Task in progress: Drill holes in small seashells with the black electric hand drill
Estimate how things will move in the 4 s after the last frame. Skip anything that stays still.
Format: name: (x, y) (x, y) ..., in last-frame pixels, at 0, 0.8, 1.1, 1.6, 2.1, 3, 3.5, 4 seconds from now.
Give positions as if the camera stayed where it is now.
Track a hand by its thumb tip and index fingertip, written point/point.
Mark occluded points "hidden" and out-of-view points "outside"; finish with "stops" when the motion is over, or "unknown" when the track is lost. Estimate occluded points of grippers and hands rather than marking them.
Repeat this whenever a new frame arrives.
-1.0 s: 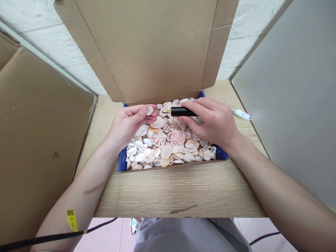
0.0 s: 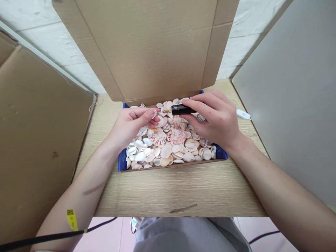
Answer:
black electric hand drill: (187, 109) (188, 114) (188, 111) (188, 110) (185, 115) (183, 117) (183, 118) (183, 115)
small white seashell: (154, 114) (155, 115) (155, 116) (155, 118) (158, 118) (159, 120) (159, 116) (157, 115)
left hand: (156, 111)/(161, 113) (158, 116)/(159, 110) (159, 115)/(161, 112) (161, 118)/(162, 115) (164, 120)/(165, 115) (164, 124)/(166, 115) (164, 120)/(166, 111) (163, 115)/(164, 110)
right hand: (183, 113)/(180, 105) (181, 118)/(182, 111) (181, 116)/(182, 107) (180, 116)/(181, 107) (178, 122)/(178, 111) (177, 123)/(179, 112) (176, 124)/(180, 113) (178, 120)/(180, 110)

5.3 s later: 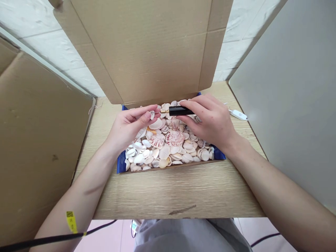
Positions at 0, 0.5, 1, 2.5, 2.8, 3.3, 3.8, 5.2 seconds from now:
left hand: (155, 114)/(158, 107) (155, 116)/(157, 109) (156, 116)/(157, 106) (154, 119)/(157, 113) (155, 118)/(156, 111) (154, 114)/(157, 107) (157, 118)/(159, 112) (158, 121)/(158, 115)
right hand: (180, 115)/(181, 106) (179, 116)/(179, 107) (179, 116)/(179, 105) (179, 117)/(181, 104) (176, 122)/(178, 109) (182, 110)/(181, 100) (181, 114)/(182, 96) (182, 114)/(180, 104)

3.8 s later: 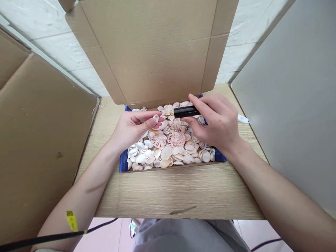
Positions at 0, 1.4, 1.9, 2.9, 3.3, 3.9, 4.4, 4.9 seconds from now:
black electric hand drill: (190, 111) (189, 111) (191, 112) (190, 110) (186, 121) (185, 124) (187, 124) (185, 120)
small white seashell: (156, 118) (156, 121) (158, 122) (157, 121) (159, 122) (161, 125) (162, 123) (161, 122)
left hand: (161, 119)/(162, 113) (161, 121)/(161, 115) (162, 123)/(163, 118) (163, 123)/(164, 117) (165, 126)/(164, 119) (167, 130)/(168, 120) (165, 125)/(168, 119) (166, 126)/(167, 118)
right hand: (183, 115)/(185, 98) (184, 116)/(183, 105) (182, 116)/(186, 100) (183, 115)/(186, 103) (178, 122)/(187, 122) (175, 129)/(183, 123) (177, 128)/(184, 118) (177, 126)/(182, 120)

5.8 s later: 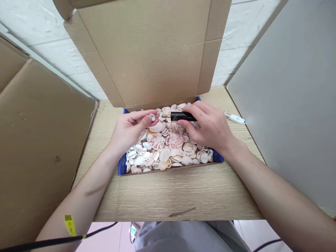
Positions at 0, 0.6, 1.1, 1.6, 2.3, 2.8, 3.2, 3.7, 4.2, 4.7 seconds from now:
small white seashell: (152, 117) (153, 118) (154, 119) (152, 118) (153, 122) (153, 119) (156, 124) (154, 121) (155, 122) (157, 123)
left hand: (154, 116)/(157, 112) (158, 120)/(157, 115) (159, 121)/(158, 116) (154, 117)/(155, 114) (157, 121)/(157, 118) (157, 118)/(158, 115) (160, 124)/(161, 123) (157, 120)/(159, 117) (159, 120)/(160, 118) (161, 123)/(161, 122)
right hand: (178, 120)/(183, 115) (180, 116)/(183, 110) (187, 112)/(182, 110) (178, 120)/(179, 111) (183, 116)/(180, 108) (179, 121)/(179, 112) (186, 114)/(179, 109) (179, 120)/(179, 109) (179, 119)/(180, 108) (181, 117)/(184, 109)

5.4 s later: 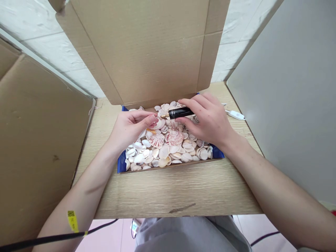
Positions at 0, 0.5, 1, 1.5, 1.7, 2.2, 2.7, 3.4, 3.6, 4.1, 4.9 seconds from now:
black electric hand drill: (184, 112) (185, 114) (182, 115) (182, 115) (182, 116) (181, 121) (181, 120) (181, 120) (181, 120) (180, 119) (182, 114)
left hand: (159, 116)/(159, 116) (159, 120)/(158, 117) (162, 124)/(162, 122) (161, 124)/(161, 119) (161, 123)/(161, 119) (163, 126)/(163, 120) (161, 123)/(162, 116) (162, 125)/(163, 117) (162, 123)/(160, 116) (161, 122)/(159, 115) (157, 114)/(156, 111)
right hand: (176, 118)/(179, 104) (175, 119)/(182, 114) (176, 122)/(177, 111) (175, 121)/(179, 111) (174, 124)/(180, 114) (173, 126)/(179, 118) (173, 126)/(180, 118) (173, 125)/(180, 118) (173, 125)/(180, 119) (173, 124)/(179, 118) (176, 118)/(180, 113)

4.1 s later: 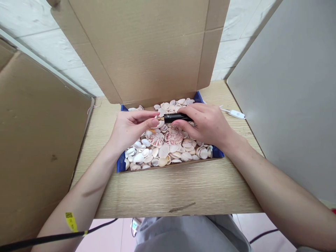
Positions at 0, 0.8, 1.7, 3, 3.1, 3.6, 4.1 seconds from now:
black electric hand drill: (180, 118) (182, 113) (185, 111) (185, 109) (185, 109) (185, 115) (184, 109)
small white seashell: (156, 118) (152, 113) (149, 112) (153, 120) (154, 121) (152, 118) (152, 116)
left hand: (160, 121)/(159, 114) (156, 112)/(155, 110) (151, 111)/(155, 110) (157, 119)/(155, 122) (156, 120)/(155, 123) (154, 117)/(153, 116) (155, 115)/(153, 117)
right hand: (173, 123)/(179, 117) (176, 116)/(180, 111) (178, 114)/(182, 109) (185, 107)/(183, 105) (184, 108)/(183, 106) (178, 116)/(180, 112) (177, 114)/(180, 105)

